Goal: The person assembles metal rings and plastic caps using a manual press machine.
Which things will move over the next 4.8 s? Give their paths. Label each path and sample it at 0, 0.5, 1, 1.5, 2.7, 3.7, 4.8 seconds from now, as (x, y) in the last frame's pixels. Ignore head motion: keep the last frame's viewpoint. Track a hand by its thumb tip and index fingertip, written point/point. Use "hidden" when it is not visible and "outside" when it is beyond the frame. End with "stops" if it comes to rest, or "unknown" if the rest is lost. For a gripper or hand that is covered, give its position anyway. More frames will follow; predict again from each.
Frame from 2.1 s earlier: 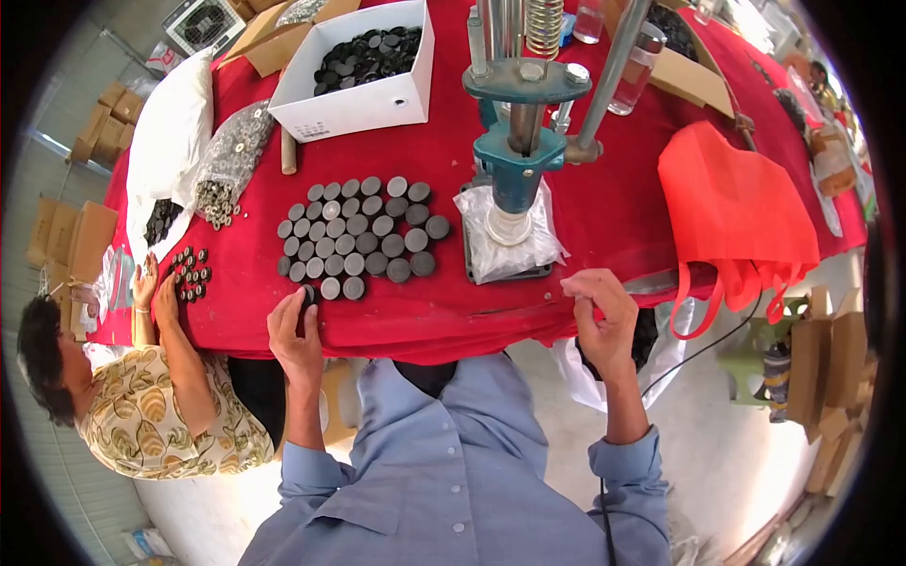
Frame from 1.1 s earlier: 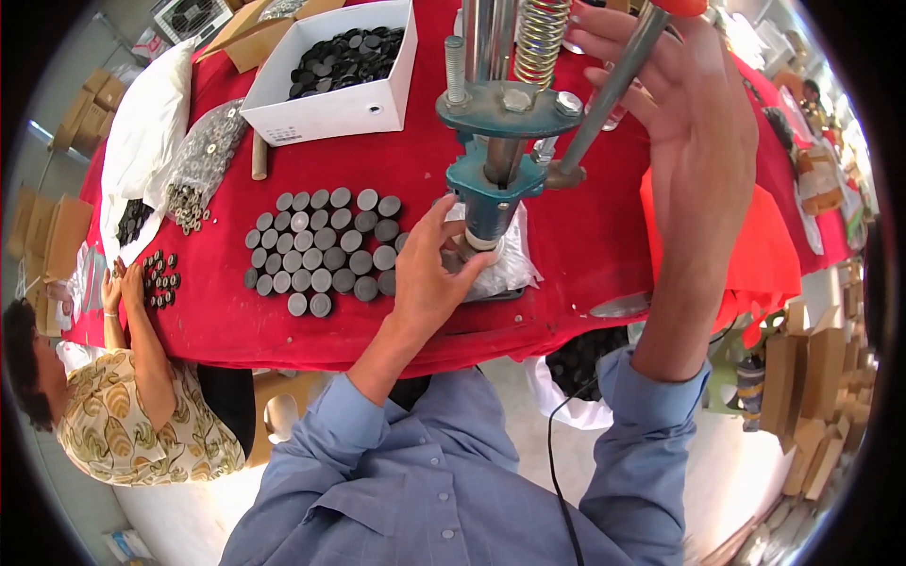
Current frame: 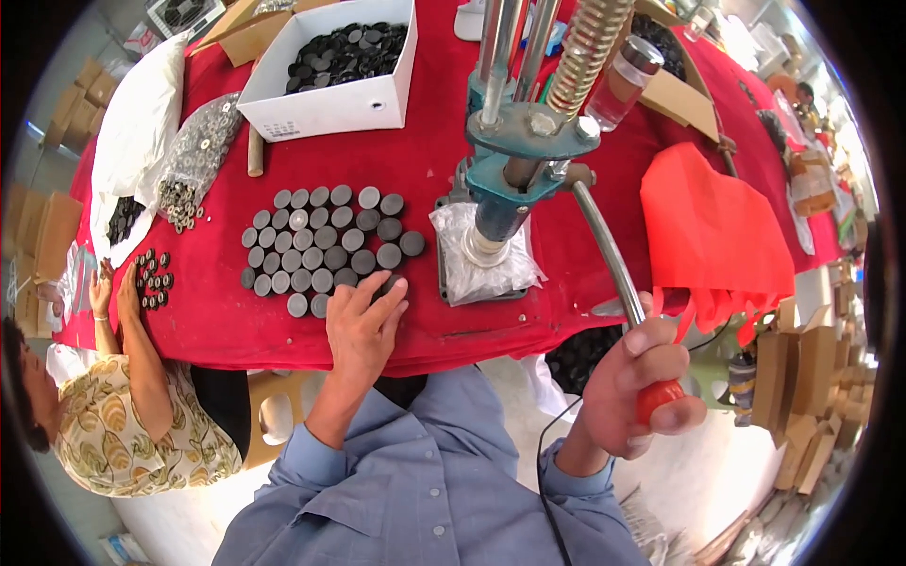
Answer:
metal press lever with red knob: (617, 276) (658, 222) (655, 250) (624, 276) (618, 267) (663, 173) (662, 197)
round black plastic cap: (389, 284) (469, 249) hidden hidden (552, 216) stops
round black plastic cap: (412, 243) (415, 245) (419, 247) (422, 248) hidden hidden (563, 195)
round black plastic cap: (368, 290) (368, 290) (368, 290) hidden (369, 294) (458, 254) hidden
left hand: (399, 309)/(402, 284) (474, 267)/(452, 218) (482, 260)/(459, 211) (423, 269)/(425, 248) (377, 311)/(368, 286) (481, 255)/(460, 213) (595, 328)/(597, 314)
right hand: (640, 431)/(647, 423) (763, 328)/(758, 262) (730, 398)/(734, 314) (631, 428)/(657, 388) (634, 414)/(652, 417) (780, 181)/(782, 108) (771, 285)/(797, 188)

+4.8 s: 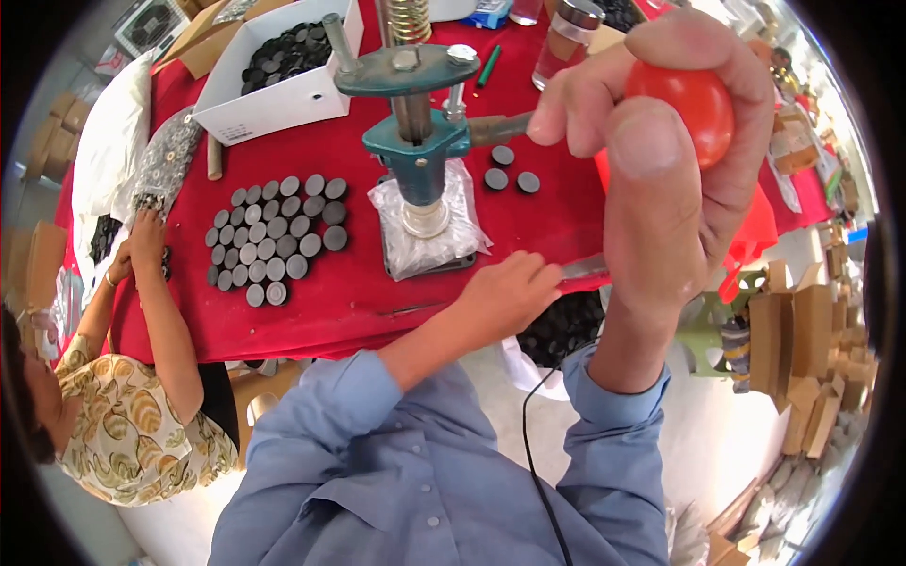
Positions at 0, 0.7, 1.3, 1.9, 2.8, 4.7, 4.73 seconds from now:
metal press lever with red knob: (566, 122) (496, 96) (485, 108) (512, 151) (501, 167) (509, 80) (521, 91)
round black plastic cap: (335, 238) (335, 238) (335, 238) (335, 238) (357, 242) (399, 220) (399, 220)
left hand: (551, 289)/(551, 274) (416, 225)/(388, 173) (424, 239)/(378, 181) (435, 234)/(387, 183) (360, 256)/(351, 227) (433, 228)/(397, 185) (432, 229)/(395, 186)
right hand: (663, 147)/(659, 10) (646, 183)/outside (640, 197)/(636, 28) (638, 374)/(641, 206) (576, 335)/(626, 250) (642, 33)/outside (661, 53)/outside

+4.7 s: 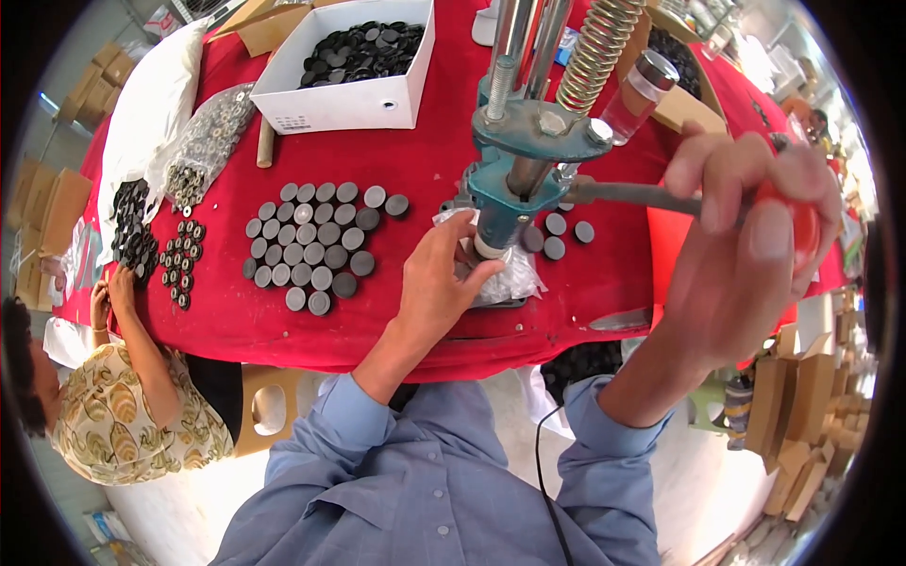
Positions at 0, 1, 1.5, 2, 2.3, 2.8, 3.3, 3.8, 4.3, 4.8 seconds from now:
metal press lever with red knob: (668, 200) (674, 250) (669, 216) (617, 288) (634, 289) (685, 192) (619, 285) (655, 278) (676, 161) (619, 290)
round black plastic cap: (396, 205) (436, 250) (473, 253) hidden hidden hidden hidden hidden hidden hidden
round black plastic cap: (361, 263) (361, 263) (361, 263) (366, 267) (369, 270) (471, 256) hidden hidden hidden hidden
round black plastic cap: (353, 239) (353, 239) (353, 239) (353, 239) (353, 239) (353, 239) (358, 241) (362, 242) (473, 258) hidden
left hand: (499, 267)/(472, 218) (445, 264)/(425, 216) (509, 267)/(475, 204) (384, 274)/(382, 246) (368, 285)/(368, 253) (498, 268)/(472, 215) (415, 246)/(402, 218) (368, 254)/(361, 228) (496, 266)/(477, 216) (358, 281)/(316, 245)
right hand: (785, 219)/(787, 151) (727, 328)/(763, 268) (759, 241)/(783, 196) (592, 419)/(645, 424) (621, 410)/(677, 400) (762, 165)/(771, 85) (604, 408)/(661, 413) (670, 378)/(729, 348) (746, 99)/(744, 49) (602, 409)/(654, 422)

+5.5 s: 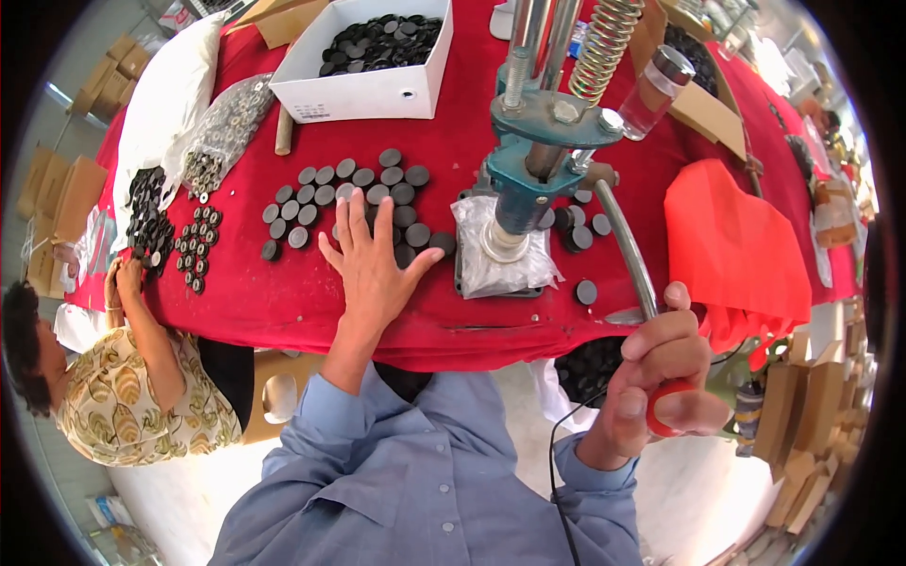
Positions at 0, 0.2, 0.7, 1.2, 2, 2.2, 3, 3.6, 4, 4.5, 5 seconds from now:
metal press lever with red knob: (636, 269) (636, 270) (687, 178) (661, 228) (686, 176) (687, 170) (651, 263) (684, 189) (633, 262) (679, 204) (674, 192)
left hand: (429, 255)/(391, 202) (438, 268)/(439, 232) (485, 262)/(467, 218) (491, 257)/(471, 213) (457, 261)/(440, 230) (504, 249)/(489, 209) (435, 280)/(428, 254) (520, 253)/(490, 201) (425, 255)/(429, 223) (465, 267)/(457, 229) (511, 255)/(493, 206)
right hand: (615, 379)/(668, 407) (612, 375)/(665, 400) (833, 233)/(761, 129) (735, 400)/(707, 323) (821, 181)/(761, 115) (825, 178)/(759, 102) (681, 441)/(690, 381) (814, 294)/(782, 179) (650, 437)/(665, 394) (795, 302)/(775, 205) (804, 290)/(780, 190)

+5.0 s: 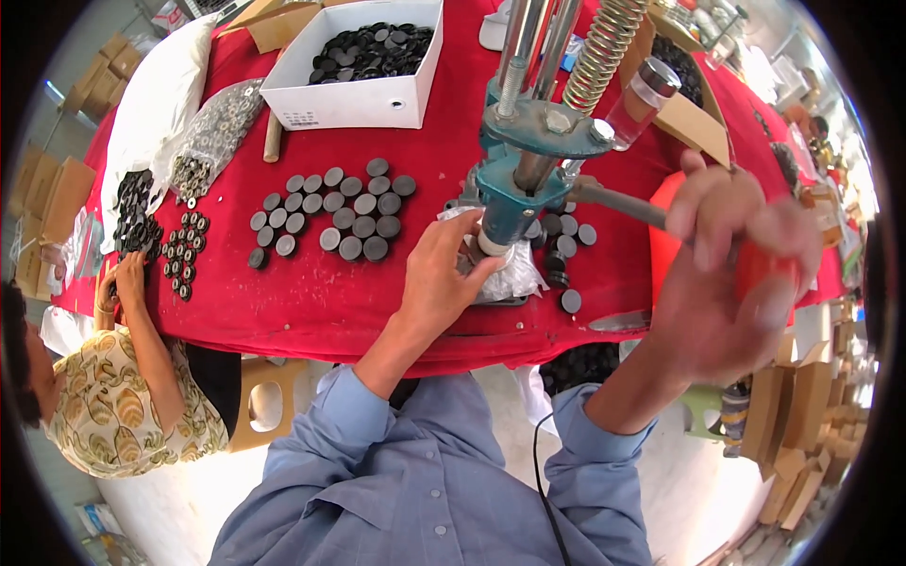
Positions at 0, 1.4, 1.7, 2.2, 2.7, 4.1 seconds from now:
metal press lever with red knob: (660, 216) (661, 205) (618, 277) (664, 240) (667, 188) (651, 220)
round black plastic cap: (375, 249) (375, 249) (375, 249) (386, 267) (475, 252) hidden
left hand: (497, 265)/(479, 217) (508, 264)/(471, 207) (445, 260)/(431, 227) (398, 277)/(386, 240) (500, 260)/(474, 207) (486, 263)/(462, 212)
right hand: (782, 309)/(762, 218) (784, 273)/(753, 182) (634, 446)/(653, 391) (734, 365)/(739, 268) (797, 194)/(744, 113) (763, 325)/(751, 232)

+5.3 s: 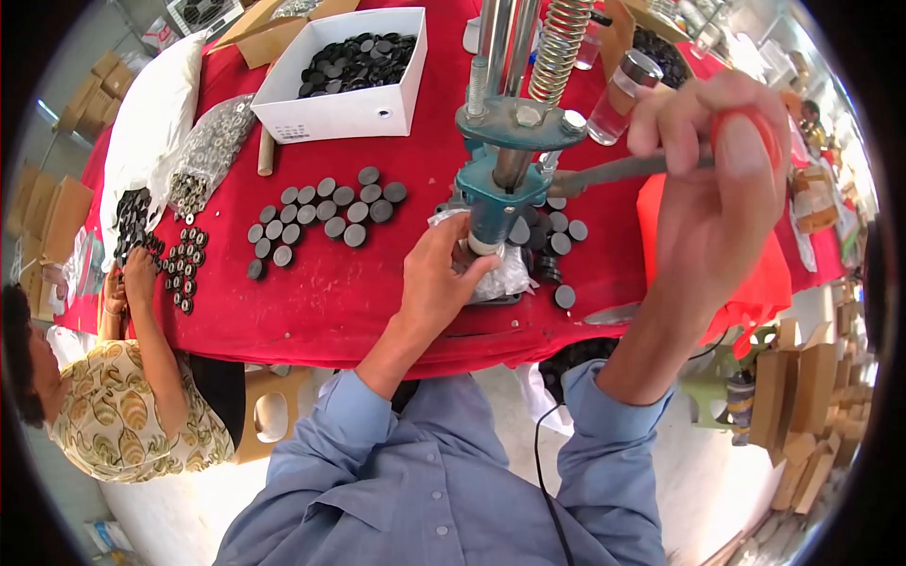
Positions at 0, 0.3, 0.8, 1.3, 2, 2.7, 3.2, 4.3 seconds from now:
metal press lever with red knob: (646, 164) (632, 239) (614, 280) (613, 106) stops
round black plastic cap: hidden hidden (469, 253) (446, 299) (483, 329) (496, 364) (489, 368) (435, 341)
left hand: (496, 261)/(470, 220) (483, 267)/(457, 221) (493, 259)/(468, 208) (447, 323)/(412, 251) (475, 348)/(445, 274) (489, 369)/(484, 338) (483, 371)/(482, 346) (446, 308)/(446, 316)
right hand: (751, 138)/(693, 75) (676, 382)/(697, 302) (635, 416)/(670, 346) outside (478, 347)/(476, 313) (488, 373)/(504, 340) (477, 374)/(494, 346) (526, 270)/(535, 248)

